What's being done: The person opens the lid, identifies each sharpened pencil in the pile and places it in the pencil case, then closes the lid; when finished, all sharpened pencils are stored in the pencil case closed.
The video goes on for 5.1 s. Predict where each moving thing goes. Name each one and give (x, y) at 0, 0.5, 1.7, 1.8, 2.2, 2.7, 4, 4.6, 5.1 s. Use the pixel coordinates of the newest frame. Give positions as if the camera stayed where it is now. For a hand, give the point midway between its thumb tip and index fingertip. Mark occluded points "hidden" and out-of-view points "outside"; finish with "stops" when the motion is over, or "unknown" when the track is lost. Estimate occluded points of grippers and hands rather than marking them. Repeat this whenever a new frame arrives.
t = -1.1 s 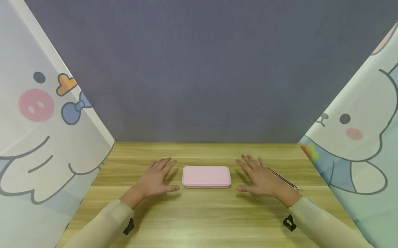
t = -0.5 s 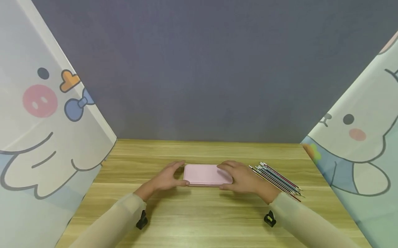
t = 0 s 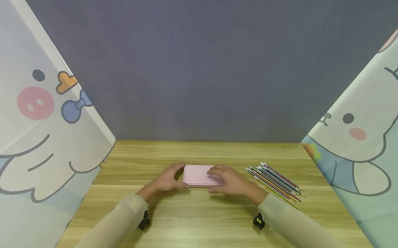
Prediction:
right hand: (208, 185) (205, 186) (207, 181) (207, 181) (210, 184) (209, 181) (233, 171) (231, 157) (230, 154)

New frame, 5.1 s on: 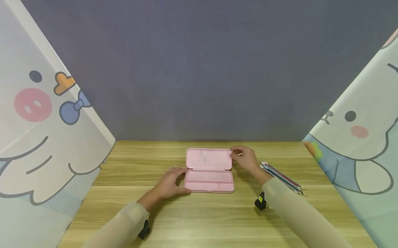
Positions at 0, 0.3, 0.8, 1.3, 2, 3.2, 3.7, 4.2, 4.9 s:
dark gray pencil: hidden hidden hidden hidden hidden (284, 176) (284, 175) (284, 175) (244, 165)
right hand: (231, 154) (230, 155) (230, 154) (244, 154) (284, 171) (286, 176) (286, 177) (286, 175) (246, 168)

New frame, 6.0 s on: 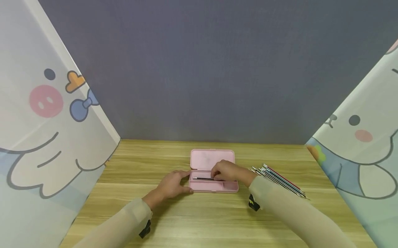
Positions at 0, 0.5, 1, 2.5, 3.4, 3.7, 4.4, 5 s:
red pencil: (284, 178) (284, 178) (284, 178) (284, 178) (284, 177) (284, 176) (277, 166) (238, 165)
right hand: (213, 182) (213, 183) (216, 179) (287, 178) (288, 179) (287, 180) (280, 169) (240, 168)

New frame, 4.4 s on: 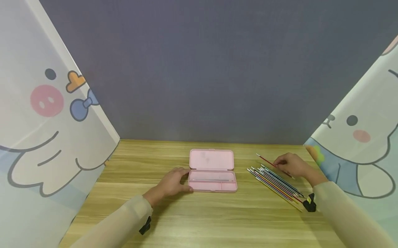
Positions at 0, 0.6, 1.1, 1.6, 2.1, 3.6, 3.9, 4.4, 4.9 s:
red pencil: (275, 166) (236, 165) (214, 172) (212, 178) stops
right hand: (278, 168) (239, 167) (216, 175) (213, 180) (212, 182) (276, 171) (283, 176) (284, 179) (285, 181)

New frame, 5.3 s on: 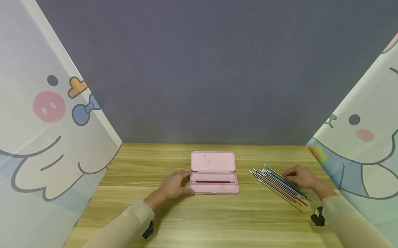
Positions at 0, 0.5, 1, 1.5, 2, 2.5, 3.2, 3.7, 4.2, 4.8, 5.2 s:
teal pencil: (285, 179) (276, 169) (244, 166) (221, 171) (212, 180) stops
right hand: (288, 181) (280, 172) (249, 169) (225, 174) (214, 183) (214, 184) (214, 181) (218, 176) (249, 168) (280, 175) (283, 180)

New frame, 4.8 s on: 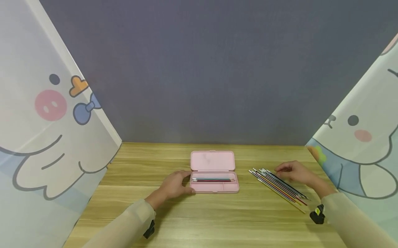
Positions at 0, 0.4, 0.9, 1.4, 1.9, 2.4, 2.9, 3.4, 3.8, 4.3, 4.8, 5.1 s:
black pencil: (287, 184) (287, 184) (287, 184) (287, 183) (288, 182) (273, 168) (238, 168) (218, 174) (214, 179) stops
right hand: (280, 175) (283, 180) (286, 181) (285, 181) (284, 181) (269, 167) (235, 169) (213, 176) (210, 181) (208, 183) (210, 180) (220, 171)

